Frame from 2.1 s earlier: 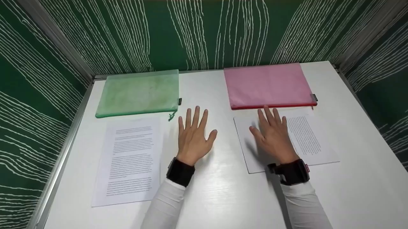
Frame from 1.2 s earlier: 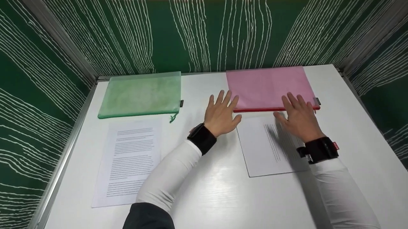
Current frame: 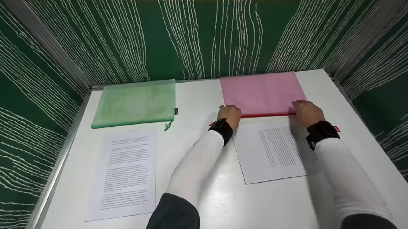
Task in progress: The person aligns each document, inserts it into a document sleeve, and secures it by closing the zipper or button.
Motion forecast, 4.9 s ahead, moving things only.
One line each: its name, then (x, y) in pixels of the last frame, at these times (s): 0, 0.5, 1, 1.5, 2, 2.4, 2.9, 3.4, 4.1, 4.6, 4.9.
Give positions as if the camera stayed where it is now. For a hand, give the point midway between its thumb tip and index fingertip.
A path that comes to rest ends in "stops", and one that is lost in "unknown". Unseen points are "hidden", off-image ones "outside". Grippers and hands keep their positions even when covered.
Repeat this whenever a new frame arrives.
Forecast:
pink mesh document pouch with red zipper: (263, 95) (264, 95) (263, 94) (258, 91) (249, 91) (240, 97) (231, 106) (226, 109) (222, 107) (224, 114) (216, 107)
left hand: (243, 115) (243, 117) (241, 113) (239, 106) (226, 99) (207, 100) (188, 106) (186, 106) (198, 106) (230, 119) (243, 134)
right hand: (302, 107) (302, 113) (304, 112) (307, 108) (308, 94) (299, 87) (287, 93) (281, 103) (273, 114) (262, 125) (252, 131)

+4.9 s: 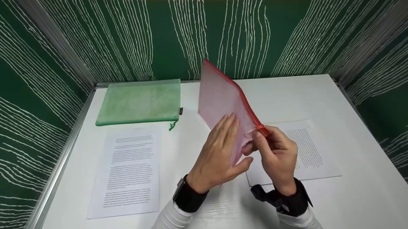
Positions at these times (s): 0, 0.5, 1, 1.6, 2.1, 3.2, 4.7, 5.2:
pink mesh document pouch with red zipper: (228, 107) (244, 117) (231, 128) (229, 134) (226, 137) (227, 137) (230, 139) (233, 146)
left hand: (252, 135) (235, 134) (226, 131) (229, 139) (235, 145) (235, 143) (231, 140) (228, 139)
right hand: (261, 132) (250, 138) (259, 133) (243, 142) (237, 147) (245, 147) (248, 146) (250, 146)

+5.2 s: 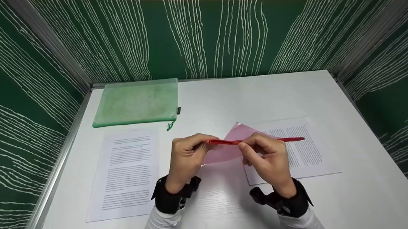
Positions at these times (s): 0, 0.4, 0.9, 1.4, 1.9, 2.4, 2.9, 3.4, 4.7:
left hand: (226, 140) (224, 140) (221, 138) (218, 137) (216, 137) (212, 135) (210, 135) (208, 135) (202, 132)
right hand: (248, 146) (249, 146) (252, 144) (252, 143) (254, 143) (255, 142) (256, 141) (256, 140) (261, 138)

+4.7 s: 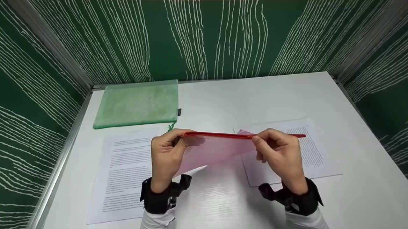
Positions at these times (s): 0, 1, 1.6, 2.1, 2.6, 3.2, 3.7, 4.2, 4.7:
left hand: (203, 134) (199, 132) (197, 131) (195, 130) (192, 130) (191, 128) (190, 126) stops
right hand: (262, 140) (265, 139) (267, 138) (270, 137) stops

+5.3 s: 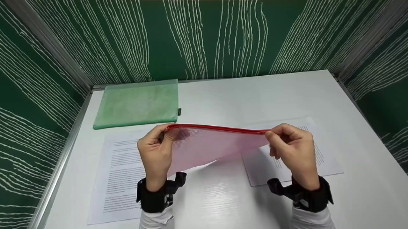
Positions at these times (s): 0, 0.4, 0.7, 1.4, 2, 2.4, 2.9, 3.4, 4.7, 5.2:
left hand: (187, 126) (185, 126) (182, 125) (180, 125) (179, 124) (178, 124) (177, 124) (176, 124) (172, 123) (172, 123)
right hand: (276, 135) (277, 134) (280, 134) (282, 133) (284, 133) (285, 133) (287, 134) (289, 133) (294, 132) (295, 131)

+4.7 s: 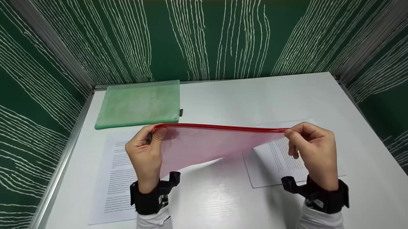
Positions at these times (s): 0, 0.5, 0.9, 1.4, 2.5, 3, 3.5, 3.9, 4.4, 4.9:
left hand: (174, 124) (174, 124) (174, 124) (173, 124) (171, 125) (170, 125) (170, 124) (170, 125) (167, 125) (164, 125)
right hand: (296, 134) (297, 134) (298, 134) (299, 134) (302, 134) (303, 134) (303, 134) (303, 134) (307, 133) (310, 133)

